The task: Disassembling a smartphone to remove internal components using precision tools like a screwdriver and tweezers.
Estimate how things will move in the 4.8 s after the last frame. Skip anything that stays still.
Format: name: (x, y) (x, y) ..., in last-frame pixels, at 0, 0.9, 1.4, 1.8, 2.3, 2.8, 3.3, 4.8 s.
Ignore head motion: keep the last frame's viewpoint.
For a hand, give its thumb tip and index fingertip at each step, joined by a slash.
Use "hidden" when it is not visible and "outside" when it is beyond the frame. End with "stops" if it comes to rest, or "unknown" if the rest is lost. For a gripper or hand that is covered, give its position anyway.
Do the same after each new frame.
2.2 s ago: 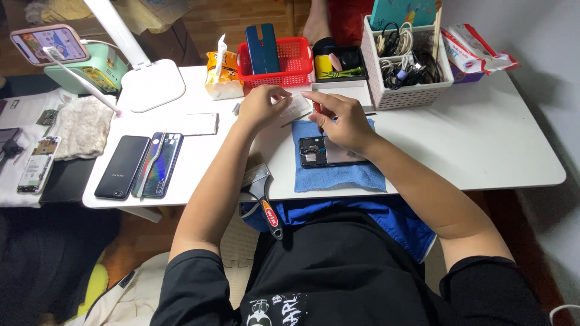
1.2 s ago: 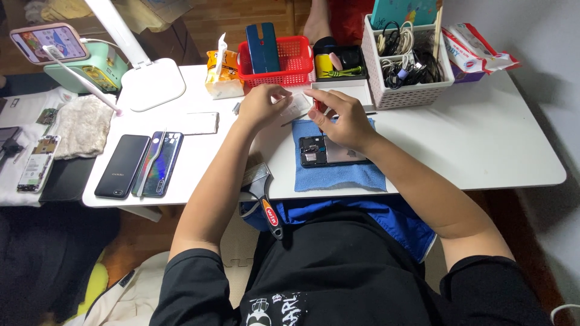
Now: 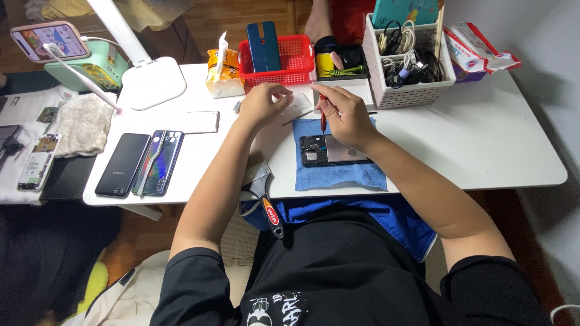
red precision screwdriver: (323, 114) (323, 112) (325, 107) (321, 98) (320, 98) (320, 98) (321, 98) (328, 100)
left hand: (291, 100)/(292, 95) (290, 100)/(292, 94) (290, 100)/(292, 95) (288, 97)/(291, 94) (291, 100)/(294, 90) (294, 110)/(297, 104) (293, 113)/(295, 108) (296, 114)/(297, 108)
right hand: (321, 98)/(310, 87) (319, 102)/(310, 87) (322, 97)/(315, 85) (324, 94)/(329, 90) (320, 96)/(327, 92) (321, 96)/(328, 93) (322, 95)/(329, 92) (331, 87)/(335, 80)

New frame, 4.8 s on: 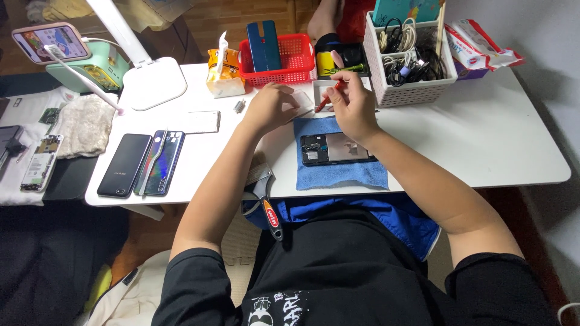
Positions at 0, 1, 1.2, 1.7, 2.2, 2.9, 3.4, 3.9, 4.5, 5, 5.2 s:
red precision screwdriver: (328, 98) (320, 112) (318, 114) (317, 116) (310, 121) stops
right hand: (331, 85)/(335, 78) (322, 97)/(319, 89) (320, 100)/(317, 91) (317, 103)/(314, 93) (302, 119)/(299, 100) (298, 125)/(292, 97) (297, 128)/(294, 94) (300, 129)/(293, 95) (297, 129)/(292, 96) (300, 127)/(296, 97) (304, 122)/(297, 94)

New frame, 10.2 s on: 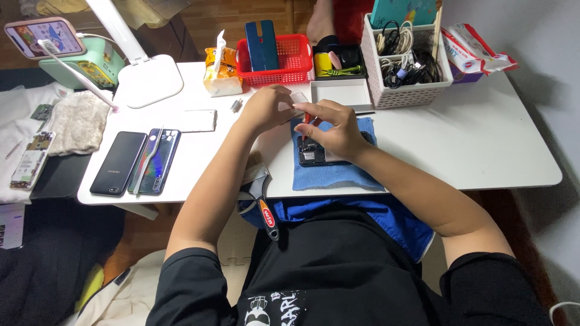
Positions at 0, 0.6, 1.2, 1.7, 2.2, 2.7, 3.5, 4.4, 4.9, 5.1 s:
red precision screwdriver: (306, 124) (306, 125) (307, 122) (308, 120) (307, 121) (306, 122) (321, 110) (327, 99) (340, 96) (335, 104)
small silver metal block: (237, 105) (237, 105) (237, 105) (237, 105) (237, 105) (237, 105) hidden (308, 139) (306, 106) (306, 105)
left hand: (294, 114)/(294, 106) (293, 114)/(295, 107) (293, 113)/(295, 106) (293, 114)/(295, 107) (295, 113)/(296, 107) (295, 113)/(295, 107) (246, 99)/(238, 93) (307, 142)/(305, 136) (311, 102)/(312, 102) (311, 98)/(311, 99)
right hand: (299, 125)/(297, 103) (301, 122)/(295, 102) (304, 118)/(294, 97) (308, 114)/(300, 93) (306, 118)/(297, 96) (306, 116)/(297, 98) (320, 103)/(312, 82) (326, 98)/(318, 78) (321, 94)/(325, 81) (314, 107)/(318, 106)

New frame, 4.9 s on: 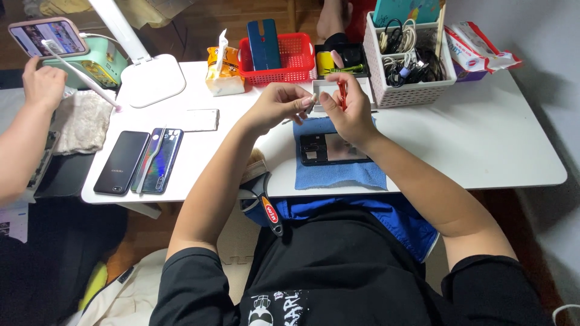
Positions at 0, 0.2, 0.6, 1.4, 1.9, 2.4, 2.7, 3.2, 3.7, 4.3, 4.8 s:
red precision screwdriver: (343, 95) (337, 103) (334, 107) (330, 108) (312, 106) (296, 98) (297, 97) (312, 97) (307, 117) (307, 119) (301, 122)
left hand: (313, 101)/(314, 101) (313, 97)/(313, 99) (313, 101)/(313, 100) (305, 91)/(301, 90) (268, 94)/(261, 88) (264, 97)/(263, 90) (265, 96)/(265, 91) (273, 94)/(264, 94) stops
right hand: (323, 94)/(327, 80) (316, 107)/(321, 105) (314, 109)/(318, 105) (315, 108)/(316, 109) (310, 109)/(312, 110) (297, 105)/(301, 101) (297, 102)/(302, 100) (304, 82)/(321, 100) (301, 99)/(304, 117) (301, 102)/(303, 118) (291, 119)/(294, 123)

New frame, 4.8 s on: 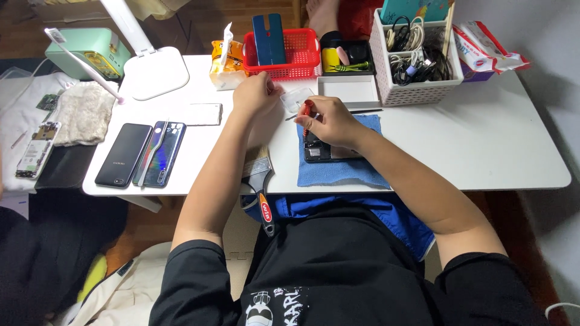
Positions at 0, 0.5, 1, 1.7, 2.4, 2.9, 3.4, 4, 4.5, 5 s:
red precision screwdriver: (307, 119) (317, 110) (316, 110) (313, 113) (311, 119) (318, 131) (320, 122) (314, 125) (299, 116) (283, 113)
right hand: (297, 115)/(300, 119) (309, 98)/(305, 86) (309, 98)/(307, 94) (305, 104)/(305, 101) (303, 113)/(303, 110) (309, 127)/(314, 120) (315, 112)/(316, 104) (306, 121)/(306, 109) (295, 120)/(289, 105) (281, 119)/(272, 104)

